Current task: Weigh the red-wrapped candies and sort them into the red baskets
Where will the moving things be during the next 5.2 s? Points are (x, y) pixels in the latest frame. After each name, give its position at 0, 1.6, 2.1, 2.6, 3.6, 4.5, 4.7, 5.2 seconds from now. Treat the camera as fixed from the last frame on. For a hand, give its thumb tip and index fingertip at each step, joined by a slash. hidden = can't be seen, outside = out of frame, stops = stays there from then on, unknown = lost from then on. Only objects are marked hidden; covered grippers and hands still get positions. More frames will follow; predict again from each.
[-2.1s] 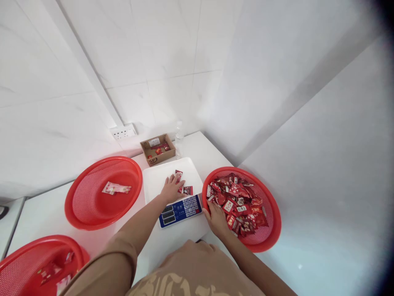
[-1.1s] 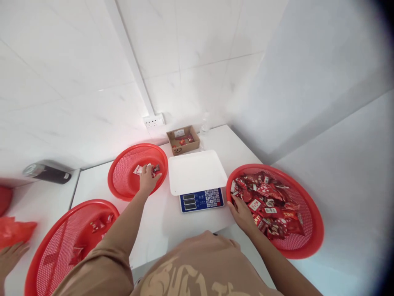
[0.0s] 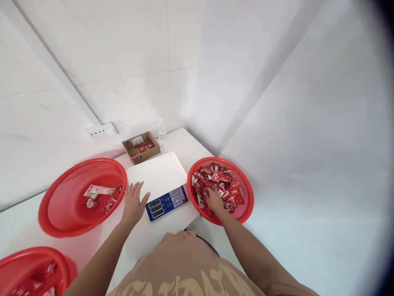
dark red and gold candy: hidden (199, 176) (152, 179) (145, 176) stops
flat red packet: hidden hidden hidden hidden (180, 188) (151, 186) stops
left hand: (147, 192)/(143, 183) (183, 189)/(182, 184) (157, 180)/(156, 181) (160, 191)/(158, 189) (169, 195)/(170, 193) (153, 201)/(151, 197) (155, 203)/(155, 201) (154, 206)/(154, 204)
right hand: (206, 192)/(204, 188) (211, 174)/(208, 173) unknown

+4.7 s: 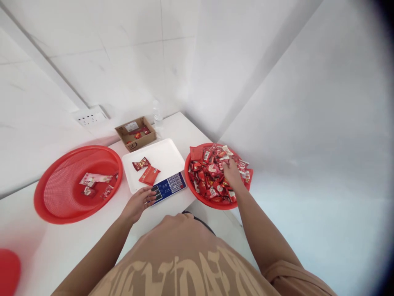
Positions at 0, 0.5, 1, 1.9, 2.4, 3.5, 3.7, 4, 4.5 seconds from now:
red and white snack packet: hidden hidden hidden (168, 183) (178, 190) hidden hidden hidden hidden
small dark red candy: hidden hidden hidden hidden hidden hidden hidden (207, 167) (160, 175)
left hand: (152, 191)/(152, 189) (152, 194)/(152, 191) (148, 193)/(147, 191) (159, 173)/(156, 169) (163, 179)/(158, 163) (163, 197)/(161, 185) (162, 196)/(160, 185) (162, 196)/(160, 185) (157, 199)/(154, 187)
right hand: (223, 162)/(223, 159) (198, 169)/(199, 164) (203, 169)/(202, 166) (162, 175)/(161, 173) (173, 180)/(171, 178) (198, 170)/(195, 163) (198, 167)/(195, 165) (203, 165)/(199, 168) (172, 173)/(174, 167)

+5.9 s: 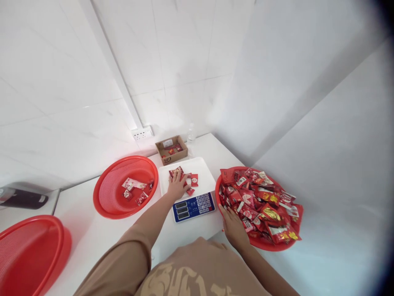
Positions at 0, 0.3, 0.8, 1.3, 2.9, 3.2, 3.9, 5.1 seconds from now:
red plastic basket: (126, 187) (126, 187) (121, 203) (65, 270) stops
red plastic basket: (26, 258) (26, 258) (26, 258) (22, 250) (128, 182) stops
bunch of red-wrapped candies: (143, 197) (143, 197) (130, 219) outside outside outside outside hidden
flat red packet: (179, 185) (179, 185) (179, 185) (179, 185) (179, 180) (166, 182) (135, 188) (135, 188)
left hand: (190, 186)/(187, 175) (175, 191)/(171, 179) (100, 225)/(77, 219) (73, 244)/(72, 233) (179, 189)/(182, 180) unknown
right hand: (226, 220)/(219, 206) (223, 220)/(219, 204) (218, 215)/(215, 199) stops

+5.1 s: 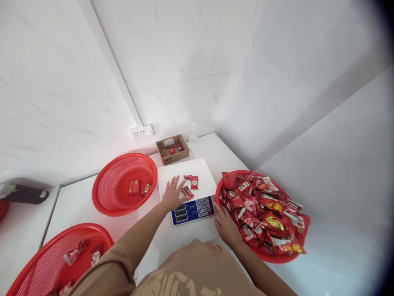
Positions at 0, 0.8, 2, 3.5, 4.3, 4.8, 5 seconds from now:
red candy with round white logo: (194, 183) (179, 176) (151, 177) stops
left hand: (187, 196)/(184, 180) (179, 179)/(178, 177) (173, 196)/(170, 187) (185, 190)/(177, 182) (216, 212)/(214, 216) (219, 219)/(213, 221) (218, 214)/(211, 215)
right hand: (218, 219)/(214, 204) (219, 219)/(214, 204) (234, 211)/(236, 195) (239, 224)/(236, 207) (218, 202)/(219, 202) (218, 208)/(217, 200) (221, 203)/(218, 194)

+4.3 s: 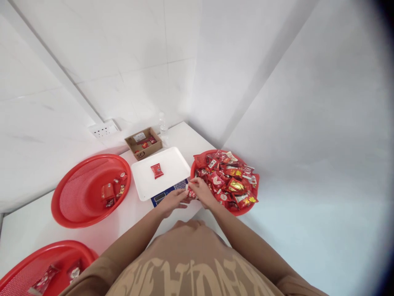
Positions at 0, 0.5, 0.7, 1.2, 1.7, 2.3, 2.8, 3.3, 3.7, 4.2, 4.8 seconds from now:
red candy with white lettering: (191, 192) (191, 197) (191, 193) (163, 166) stops
dark red packet with gold print: hidden hidden hidden hidden hidden hidden hidden (209, 184) (212, 180) (199, 188) (172, 176)
long red and white packet: hidden hidden hidden hidden hidden hidden hidden (223, 173) (227, 173) (210, 174) (217, 177)
left hand: (188, 191)/(189, 195) (192, 195)/(188, 199) (190, 191)/(185, 195) (167, 180)/(165, 178) (168, 198)/(166, 197) (170, 198)/(168, 198) (169, 200)/(167, 200) (168, 200)/(167, 200) (174, 199)/(172, 199) (202, 181)/(201, 179) (174, 171)/(175, 172)
right hand: (190, 182)/(192, 182) (191, 187)/(190, 181) (193, 182)/(190, 176) (205, 193)/(204, 186) (214, 184)/(212, 179) (205, 191)/(206, 180) (200, 184)/(201, 179) (216, 177)/(216, 180) (219, 174)/(220, 177) (203, 178)/(200, 179) (209, 179)/(207, 181)

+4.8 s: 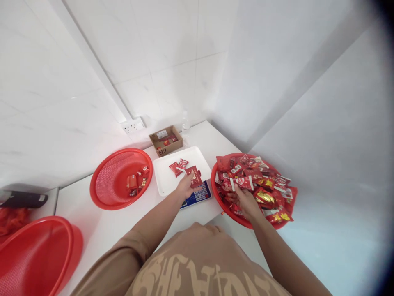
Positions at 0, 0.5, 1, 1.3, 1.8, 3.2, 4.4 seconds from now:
dark red packet with gold print: (193, 177) (176, 184) stops
long red and white packet: (242, 183) (234, 186) (232, 190) (230, 189) (230, 189) hidden hidden
left hand: (194, 171)/(195, 172) (179, 181)/(173, 172) (177, 176)/(172, 167) (173, 172)/(171, 165) (177, 179)/(175, 164) (182, 186)/(178, 177) (182, 194)/(180, 185)
right hand: (232, 184)/(230, 186) (228, 190)/(226, 195) (227, 195)/(225, 200) (225, 195)/(224, 200) (225, 196)/(225, 200) (247, 176)/(244, 170) (195, 175)/(193, 170)

